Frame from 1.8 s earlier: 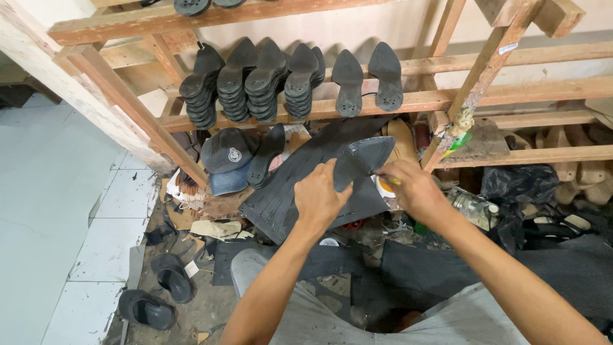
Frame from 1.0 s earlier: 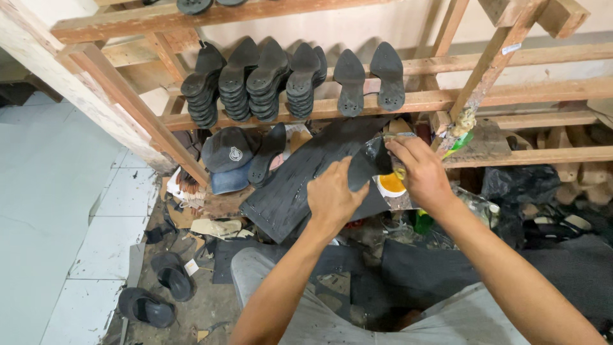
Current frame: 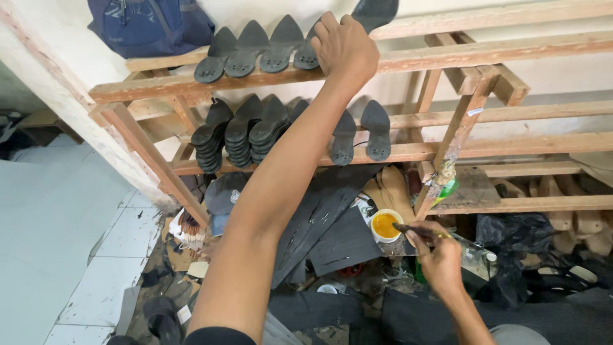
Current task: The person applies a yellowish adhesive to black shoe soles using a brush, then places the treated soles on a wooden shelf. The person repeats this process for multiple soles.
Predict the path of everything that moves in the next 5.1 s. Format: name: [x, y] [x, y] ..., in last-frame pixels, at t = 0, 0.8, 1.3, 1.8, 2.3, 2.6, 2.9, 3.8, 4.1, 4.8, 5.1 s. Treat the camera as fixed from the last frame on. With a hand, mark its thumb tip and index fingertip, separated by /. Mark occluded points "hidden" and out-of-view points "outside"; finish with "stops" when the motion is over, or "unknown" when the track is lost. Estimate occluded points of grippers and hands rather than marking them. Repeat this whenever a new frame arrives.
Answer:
glue brush: [421, 231] [433, 223] [406, 221] [408, 219] [405, 206] [390, 226] [383, 242] [391, 225] [399, 227] [413, 192] [402, 214]
black shoe sole: [366, 21] [355, 47] stops
black shoe sole: [269, 191] [274, 186] [272, 192] [328, 239] [366, 244] [368, 247] [367, 237] [360, 226] [362, 225] [365, 227] [363, 221]
left hand: [364, 43]/[346, 29] [285, 197]/[273, 185] [274, 208]/[255, 190] [328, 259]/[308, 245] [357, 263]/[342, 241] [363, 262]/[352, 239] [358, 259]/[344, 232] [353, 248]/[336, 221] [355, 247]/[336, 222] [356, 249]/[339, 224] [356, 244]/[338, 219]
right hand: [411, 233]/[413, 226] [418, 226]/[421, 218] [397, 224]/[400, 220] [403, 224]/[405, 220] [400, 214]/[402, 204] [382, 233]/[381, 222] [390, 248]/[377, 237] [388, 236]/[382, 218] [394, 240]/[386, 220] [399, 200]/[409, 199] [396, 221]/[394, 205]

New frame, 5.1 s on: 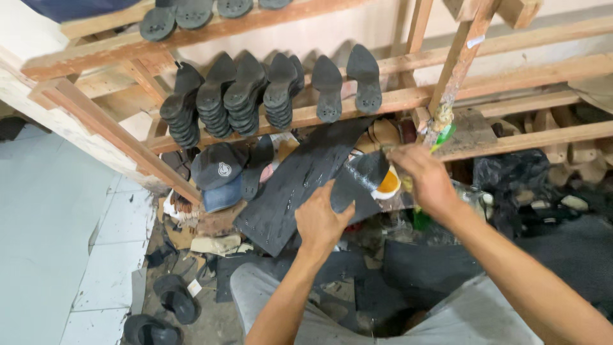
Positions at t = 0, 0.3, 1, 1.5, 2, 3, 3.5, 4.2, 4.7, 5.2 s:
glue brush: [398, 168] [459, 154] [446, 187] [411, 169] [397, 176] [396, 172] [386, 188] [412, 137] [388, 181] [424, 131]
black shoe sole: [358, 178] [376, 139] outside outside stops
black shoe sole: [256, 167] [256, 167] [256, 167] [256, 167] [253, 156] [365, 195] [362, 185] [359, 176] [363, 166] [366, 169]
left hand: [353, 203]/[332, 181] [361, 182]/[341, 143] outside [284, 172]/[272, 161] [267, 174]/[247, 164] [360, 214]/[350, 186] [356, 208]/[344, 182] [354, 200]/[336, 172] [360, 194]/[341, 166] [359, 194]/[339, 169]
right hand: [393, 175]/[389, 159] [445, 157]/[445, 150] [432, 190]/[436, 182] [403, 172]/[406, 164] [390, 181]/[395, 177] [385, 181]/[383, 169] [387, 195]/[379, 186] [396, 144]/[397, 138] [395, 178]/[381, 160] [409, 142]/[410, 134]

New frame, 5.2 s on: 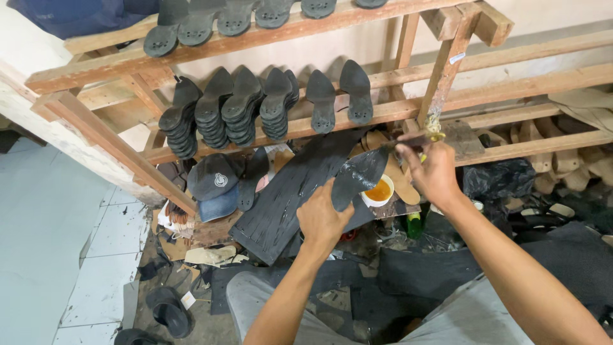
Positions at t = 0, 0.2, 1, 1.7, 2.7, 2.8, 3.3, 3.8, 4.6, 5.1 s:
glue brush: [414, 141] [415, 153] [444, 194] [441, 174] [391, 183] [396, 181] [391, 172] [373, 184] [375, 169] [375, 194]
black shoe sole: [359, 177] [360, 178] outside outside stops
black shoe sole: [252, 177] [252, 177] [252, 177] [252, 177] [297, 194] [310, 200] [357, 204] [358, 206] [353, 191] [352, 181]
left hand: [353, 203]/[333, 178] [352, 202]/[333, 177] outside [328, 180]/[320, 166] [298, 216]/[282, 208] [311, 224]/[292, 213] [346, 223]/[335, 201] [353, 222]/[340, 195] [351, 212]/[333, 188] [348, 206]/[326, 184]
right hand: [399, 152]/[400, 144] [403, 157]/[395, 143] [429, 195]/[433, 187] [424, 178]/[427, 173] [392, 189]/[397, 181] [394, 187]/[398, 179] [383, 181]/[381, 170] [371, 194]/[365, 185] [373, 170]/[374, 162] [386, 196]/[372, 184]

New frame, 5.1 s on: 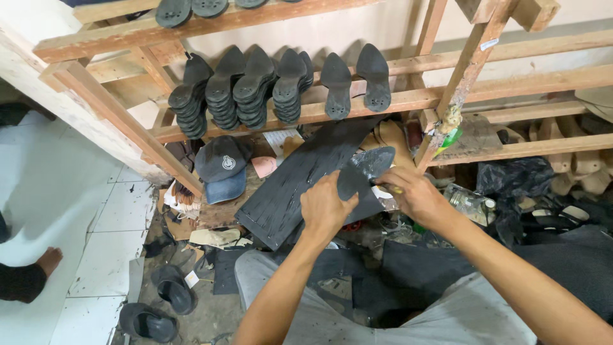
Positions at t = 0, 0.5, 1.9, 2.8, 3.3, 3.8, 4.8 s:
glue brush: [386, 185] [400, 146] [422, 229] [442, 186] [403, 146] [419, 165] [426, 165]
black shoe sole: [364, 171] [366, 173] outside outside stops
black shoe sole: [336, 84] [336, 84] [336, 84] [336, 84] [336, 84] [341, 80] [337, 63]
left hand: [357, 196]/[336, 172] [361, 199]/[342, 174] outside [306, 174]/[303, 166] [333, 129]/[331, 117] [360, 98]/[342, 92] [358, 87]/[336, 77]
right hand: [397, 189]/[384, 175] [397, 148]/[401, 141] [413, 223]/[415, 218] [427, 187]/[430, 182] [392, 152]/[396, 145] [409, 169]/[412, 164] [413, 169]/[417, 162]

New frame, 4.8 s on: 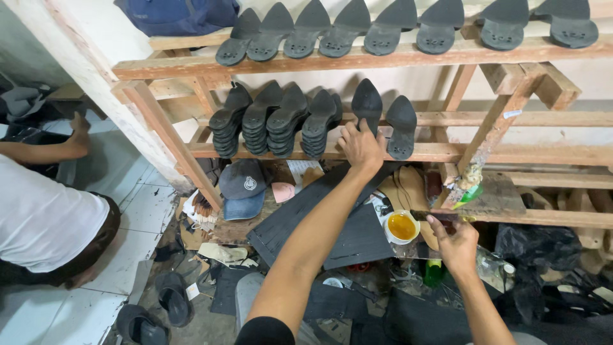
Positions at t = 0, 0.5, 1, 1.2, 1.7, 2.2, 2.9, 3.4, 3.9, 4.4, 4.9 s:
glue brush: [443, 217] [445, 218] [439, 221] [437, 218] [432, 215] [425, 216] [453, 237] [432, 231] [439, 227] [421, 222] [425, 207]
black shoe sole: [401, 127] [401, 127] [396, 124] [389, 112] [369, 115] [286, 143] [509, 178] [393, 121] [403, 133] [325, 252] [340, 262]
black shoe sole: [366, 108] [364, 117] [363, 126] stops
left hand: [383, 132]/[363, 120] [399, 135]/[387, 124] [409, 143]/[400, 134] [400, 139]/[391, 121] [383, 147]/[373, 126] [291, 151]/[244, 93] [494, 186]/[493, 146] [408, 145]/[399, 134] [404, 177]/[390, 151] [328, 287]/[326, 267] [343, 294]/[322, 264]
right hand: [429, 219]/[433, 212] [431, 220]/[437, 216] [425, 222]/[428, 216] [425, 221]/[429, 214] [422, 219]/[426, 212] [416, 219]/[420, 213] [433, 231]/[441, 228] [422, 232]/[425, 226] [425, 230]/[429, 225] [415, 224]/[418, 219] [415, 215]/[415, 209]

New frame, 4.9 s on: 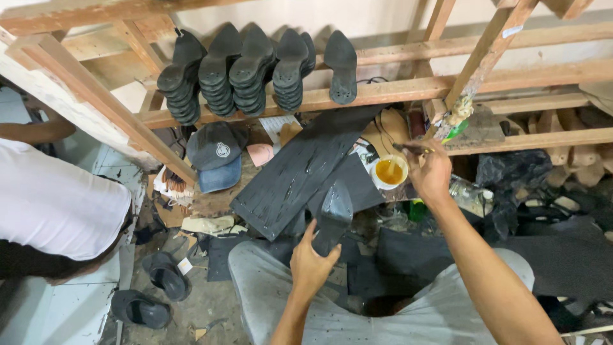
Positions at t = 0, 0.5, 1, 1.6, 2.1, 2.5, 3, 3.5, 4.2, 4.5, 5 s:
glue brush: [412, 149] [412, 159] [393, 164] [378, 179] [426, 195] [429, 216] [430, 217] [438, 191] [404, 166] [414, 159] [394, 151]
black shoe sole: [332, 217] [350, 206] [363, 182] [352, 170] [424, 164] [529, 40] [471, 54] stops
black shoe sole: [341, 66] [341, 66] [341, 66] [341, 66] [341, 66] [341, 66] [341, 66] [340, 50] [349, 193] [361, 186] [363, 180]
left hand: [338, 247]/[313, 221] [351, 233]/[332, 204] [356, 211]/[343, 180] [351, 201]/[334, 172] [412, 207]/[394, 161] [541, 68]/[517, 44] [486, 125]/[468, 130] [357, 76]/[336, 58] [353, 220]/[332, 198] [359, 215]/[342, 191] [357, 204]/[343, 177]
right hand: [402, 158]/[401, 151] [402, 170]/[404, 164] [386, 172]/[386, 160] [375, 186]/[374, 177] [418, 195]/[420, 192] [411, 212]/[413, 208] [413, 214]/[415, 209] [421, 190]/[422, 187] [401, 166]/[402, 161] [408, 168]/[410, 161] [393, 155]/[395, 146]

